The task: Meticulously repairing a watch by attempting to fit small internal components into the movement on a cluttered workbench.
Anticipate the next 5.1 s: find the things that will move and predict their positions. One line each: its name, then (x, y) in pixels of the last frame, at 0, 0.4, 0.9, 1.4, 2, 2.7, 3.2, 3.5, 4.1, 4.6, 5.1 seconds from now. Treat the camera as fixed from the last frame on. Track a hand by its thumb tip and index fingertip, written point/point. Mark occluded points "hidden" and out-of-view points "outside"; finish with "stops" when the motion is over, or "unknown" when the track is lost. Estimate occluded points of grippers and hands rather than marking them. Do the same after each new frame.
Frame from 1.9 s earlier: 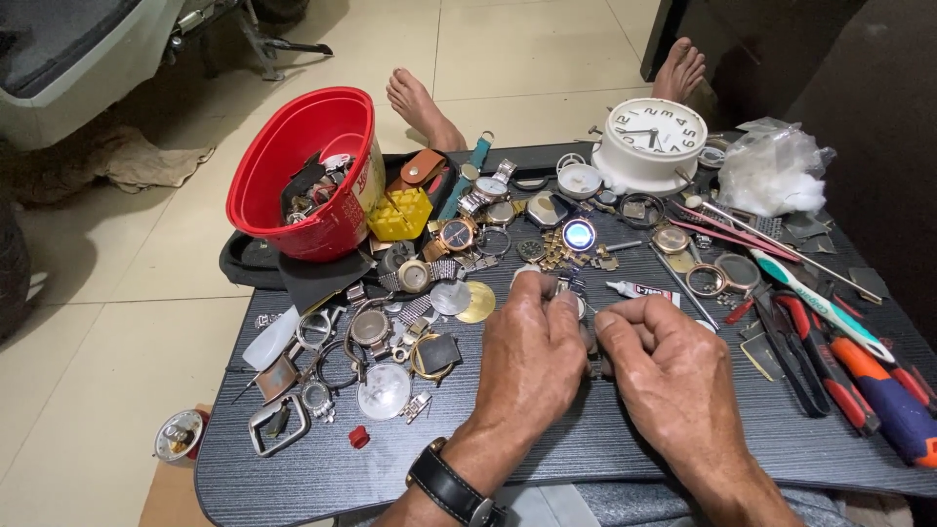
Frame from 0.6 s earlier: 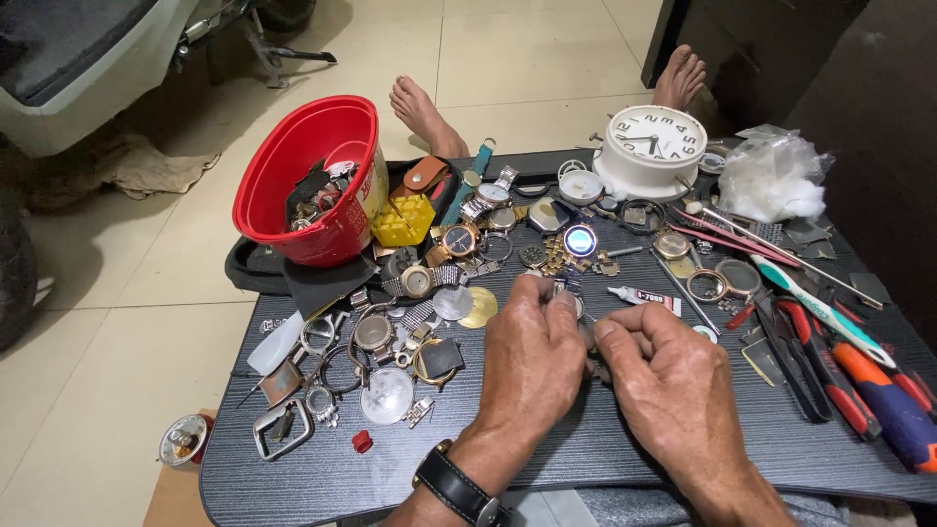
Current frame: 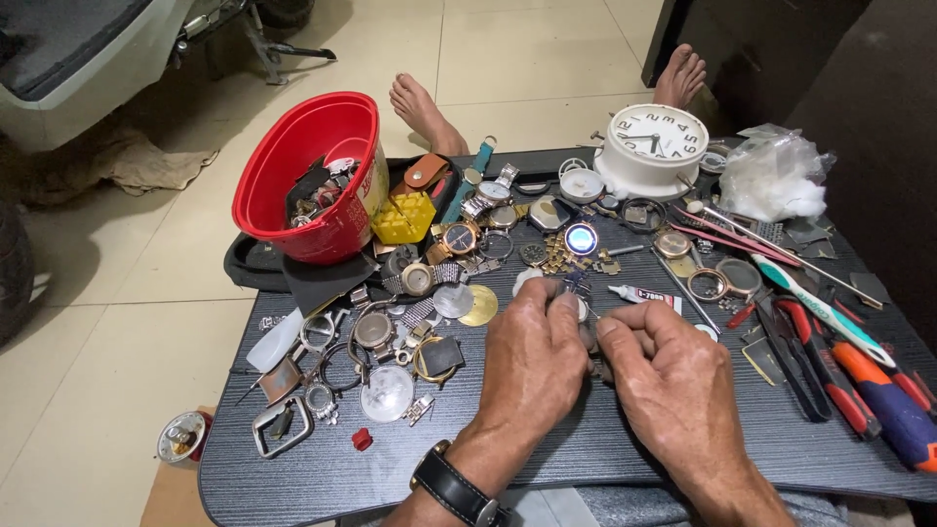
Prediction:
left hand: (569, 304)/(567, 291) (566, 303)/(563, 288) (571, 306)/(572, 291) (567, 300)/(567, 289) (570, 301)/(573, 289) (567, 300)/(569, 287) (563, 291)/(561, 289) stops

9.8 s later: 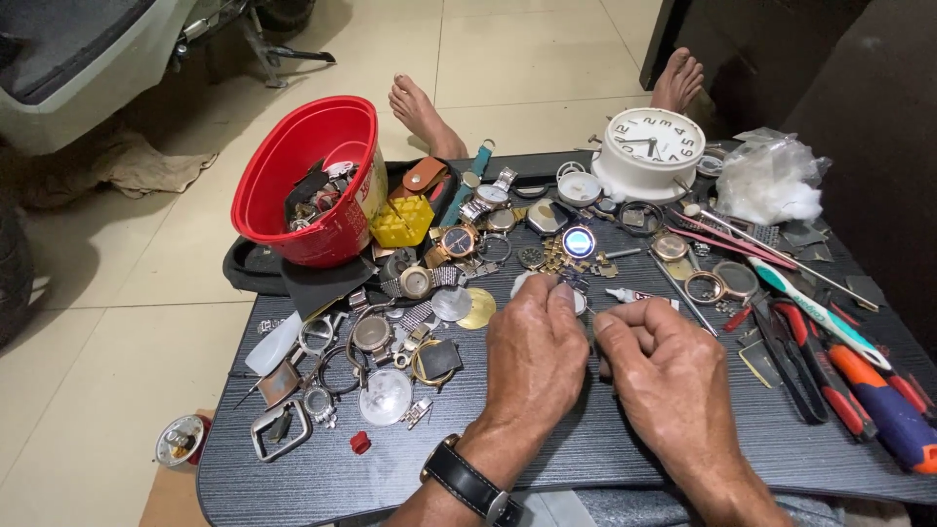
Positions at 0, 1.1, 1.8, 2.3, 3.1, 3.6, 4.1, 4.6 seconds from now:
silver metal-band wristwatch: (578, 305) (581, 304) (579, 316) (577, 314) (581, 315) (583, 313) (582, 310) (558, 286)
left hand: (565, 294)/(562, 288) (566, 291)/(570, 288) (576, 296)/(585, 314) (566, 304)/(577, 314) (572, 288)/(575, 317) (573, 290)/(577, 306) (570, 286)/(575, 319) (574, 287)/(575, 318)

